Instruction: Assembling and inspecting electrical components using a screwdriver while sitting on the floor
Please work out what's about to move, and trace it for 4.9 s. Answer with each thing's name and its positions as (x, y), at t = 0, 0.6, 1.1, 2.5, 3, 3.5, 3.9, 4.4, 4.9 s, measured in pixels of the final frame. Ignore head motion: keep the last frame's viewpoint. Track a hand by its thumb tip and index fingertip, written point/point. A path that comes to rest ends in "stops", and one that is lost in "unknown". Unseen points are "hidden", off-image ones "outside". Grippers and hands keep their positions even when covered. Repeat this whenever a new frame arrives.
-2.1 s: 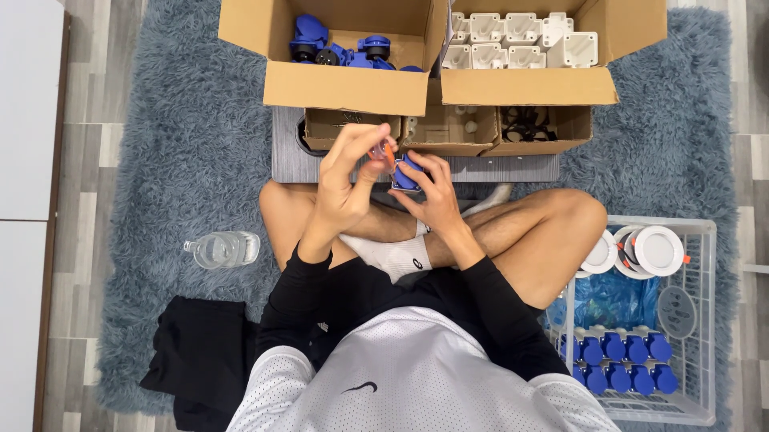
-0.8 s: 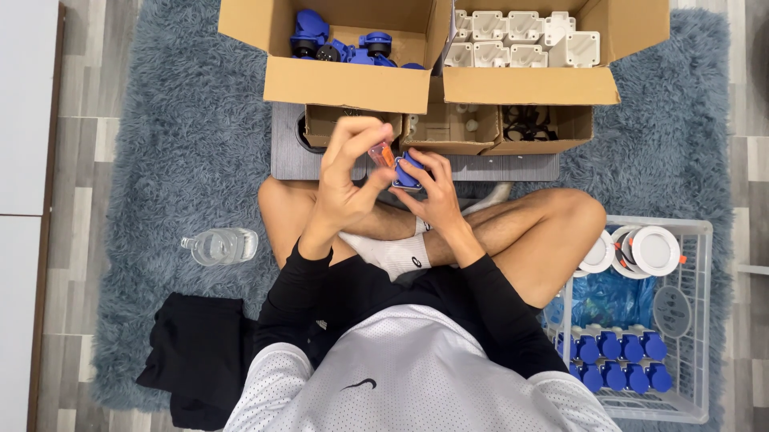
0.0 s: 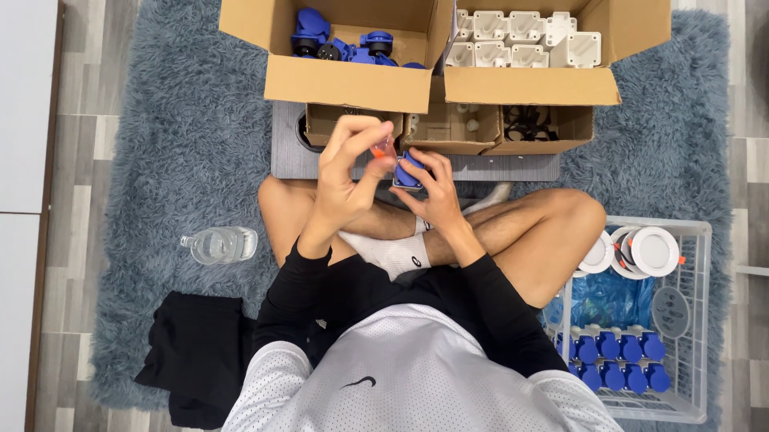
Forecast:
orange-handled screwdriver: (383, 146) (384, 148) (391, 152) hidden hidden hidden (327, 302) (418, 324) (389, 322)
assembled blue and white socket: (407, 172) (408, 172) (410, 173) (426, 165) (422, 167) (423, 165) (423, 178) (427, 187) (441, 219)
left hand: (396, 159)/(394, 124) (382, 156)/(394, 119) (411, 171)/(399, 119) unknown
right hand: (391, 185)/(399, 159) (392, 185)/(400, 159) (393, 186)/(399, 161) (406, 182)/(417, 155) (404, 183)/(414, 155) (402, 182)/(412, 154) (401, 196)/(429, 157) (407, 201)/(437, 161) (432, 239)/(448, 195)

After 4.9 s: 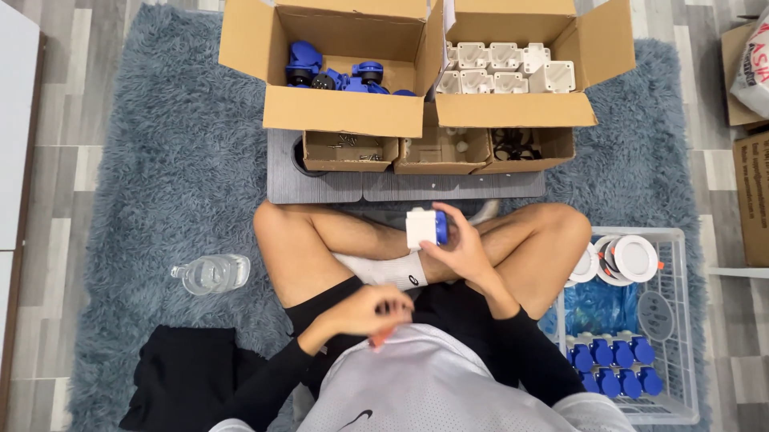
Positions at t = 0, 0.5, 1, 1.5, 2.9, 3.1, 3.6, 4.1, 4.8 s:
orange-handled screwdriver: (382, 332) (376, 303) stops
assembled blue and white socket: (427, 228) (404, 262) (401, 268) (406, 267) stops
left hand: (403, 319)/(408, 307) (377, 252)/(401, 260) (390, 276)/(398, 253) (395, 273)/(400, 252) (402, 280)/(399, 241) (405, 287)/(399, 239) (395, 263)/(399, 245) (402, 278)/(397, 239) (410, 291)/(405, 246)
right hand: (419, 247)/(432, 205) (403, 279)/(404, 253) (411, 271)/(411, 236) (404, 283)/(408, 249) (410, 272)/(411, 237) (411, 271)/(410, 243) (402, 285)/(405, 246) (409, 275)/(411, 243) (412, 272)/(412, 242)

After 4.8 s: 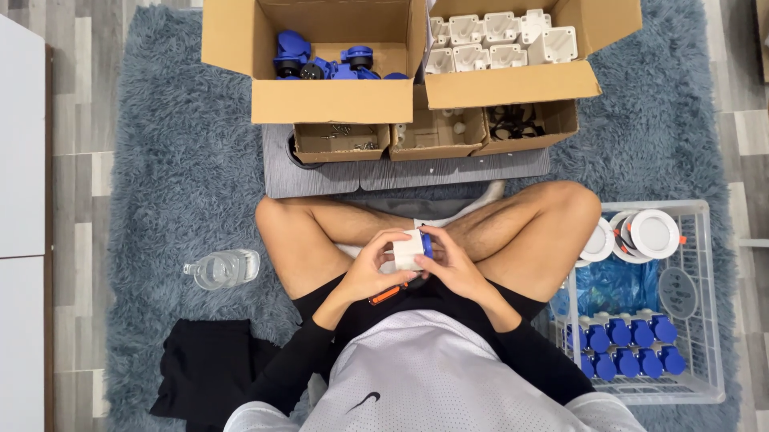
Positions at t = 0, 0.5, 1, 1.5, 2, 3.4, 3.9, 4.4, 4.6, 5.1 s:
assembled blue and white socket: (412, 250) (417, 253) (476, 272) (623, 304) (576, 308) (574, 286) (574, 286) hidden hidden hidden
blue socket cover with black core: (357, 58) (357, 58) hidden hidden hidden (336, 49) (342, 48) (319, 9) (304, 76) (331, 176)
left hand: (417, 278)/(410, 233) (393, 252)/(399, 238) (440, 291)/(441, 269) (433, 283)/(440, 271) (433, 290)/(438, 279) (352, 65)/(335, 31) (344, 62)/(344, 43) outside (284, 36)/(318, 54) (316, 182)/(329, 151)
right hand: (419, 258)/(419, 228) (424, 280)/(426, 242) (482, 281)/(484, 251) (609, 309)/(628, 290) (566, 315)/(573, 295) (525, 185)/(535, 175) (525, 184)/(534, 176) (526, 180)/(536, 171) (539, 170)/(542, 165) (501, 106)/(497, 104)

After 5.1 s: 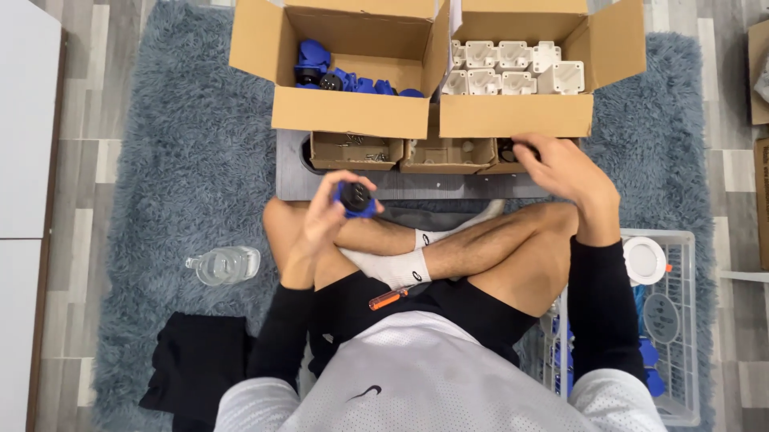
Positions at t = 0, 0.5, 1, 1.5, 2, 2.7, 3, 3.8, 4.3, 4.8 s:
blue socket cover with black core: (354, 199) (373, 217) (375, 213) (388, 214) (397, 208) (403, 204) (404, 201) (406, 203) (415, 200) (415, 200)
black rubber gasket: hidden hidden hidden hidden hidden (522, 159) (508, 167) (475, 193) (439, 219) (425, 219)
left hand: (340, 205)/(354, 176) (394, 242)/(385, 202) (392, 236)/(385, 193) (406, 232)/(397, 198) (408, 222)/(408, 192) (412, 219)/(406, 192) (412, 217)/(406, 190) (414, 220)/(405, 191) (423, 233)/(416, 207) (414, 224)/(417, 225)
right hand: (521, 148)/(516, 144) (503, 146)/(514, 149) (505, 146)/(525, 144) (512, 147)/(525, 135) (520, 138)/(528, 127) (526, 157)/(523, 147) (519, 172)/(516, 165) (487, 199)/(488, 193) (452, 221)/(453, 216) (434, 225)/(433, 219)

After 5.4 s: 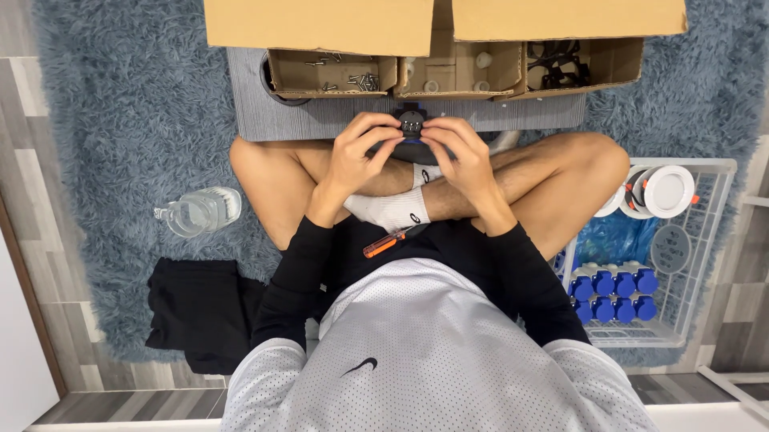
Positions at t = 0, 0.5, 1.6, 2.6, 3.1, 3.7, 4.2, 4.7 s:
blue socket cover with black core: (411, 122) (411, 125) (409, 124) (420, 144) (420, 154) (424, 168) (415, 174) (396, 201)
black rubber gasket: (411, 127) (411, 129) (410, 125) (415, 141) (419, 147) (422, 156) (415, 160) (402, 176)
left hand: (398, 135)/(401, 137) (399, 137)/(402, 140) (417, 140)/(387, 119) (415, 155)/(406, 129) (422, 163)/(416, 131) (410, 153)/(413, 144) (398, 155)/(413, 123) (390, 191)/(399, 148)
right hand: (426, 135)/(422, 132) (424, 137)/(422, 136) (425, 135)/(422, 136) (433, 131)/(433, 128) (438, 134)/(440, 129) (438, 146)/(437, 141) (436, 137)/(433, 131) outside

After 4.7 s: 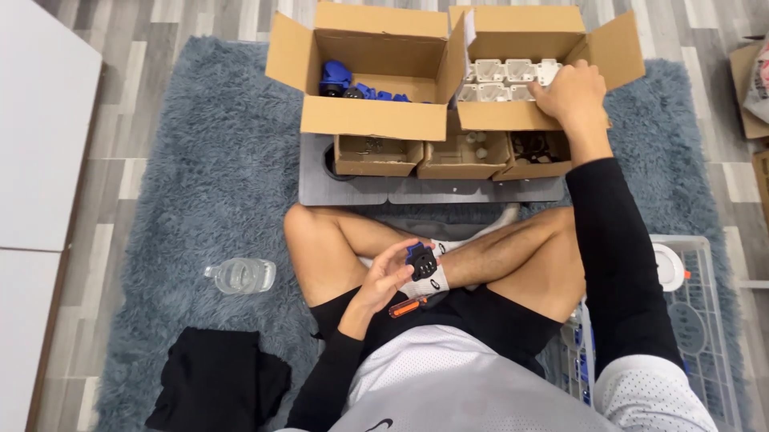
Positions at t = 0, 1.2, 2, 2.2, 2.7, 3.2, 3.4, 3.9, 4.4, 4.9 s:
blue socket cover with black core: (421, 260) (396, 252) (417, 244) (431, 254) (431, 261) (414, 266) (402, 261) (389, 258) (386, 260) (379, 261)
white socket housing: (561, 82) (530, 193) (445, 261) (442, 265) (454, 259) (442, 263) (426, 254) (406, 244) (399, 248) (398, 252)
left hand: (412, 274)/(418, 241) (396, 260)/(393, 229) (428, 269)/(416, 225) (439, 275)/(433, 239) (441, 280)/(438, 248) (426, 255)/(423, 233) (411, 249)/(413, 232) (397, 254)/(396, 233) (400, 260)/(390, 237) (395, 254)/(385, 236)
right hand: (532, 82)/(563, 84) (519, 195)/(537, 175) (423, 281)/(431, 243) (417, 288)/(425, 252) (427, 283)/(434, 244) (415, 281)/(418, 248) (432, 257)/(431, 221) (452, 162)/(455, 160) (462, 163)/(474, 159) (437, 166)/(444, 151)

